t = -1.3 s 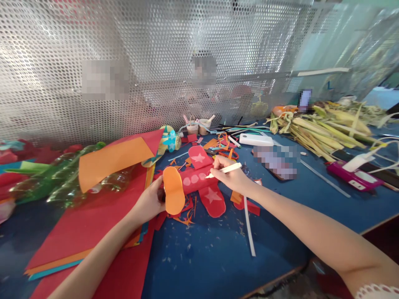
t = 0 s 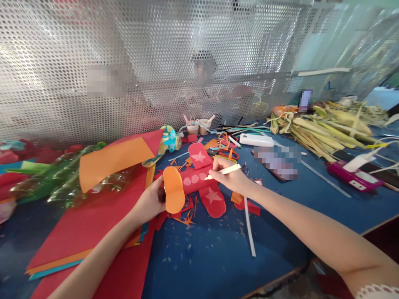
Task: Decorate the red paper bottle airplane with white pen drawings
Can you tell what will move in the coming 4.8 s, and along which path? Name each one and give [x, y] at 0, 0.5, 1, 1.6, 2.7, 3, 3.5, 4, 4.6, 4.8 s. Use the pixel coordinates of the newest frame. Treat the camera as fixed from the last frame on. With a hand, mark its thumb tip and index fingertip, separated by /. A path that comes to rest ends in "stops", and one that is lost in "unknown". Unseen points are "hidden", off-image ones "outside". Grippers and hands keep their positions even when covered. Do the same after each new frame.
white pen: [223, 172] [233, 158] [230, 160] [229, 162] stops
right hand: [210, 173]/[219, 175] [222, 148]/[222, 160] [215, 154]/[223, 162] [214, 160]/[224, 165] [212, 162]/[223, 166] stops

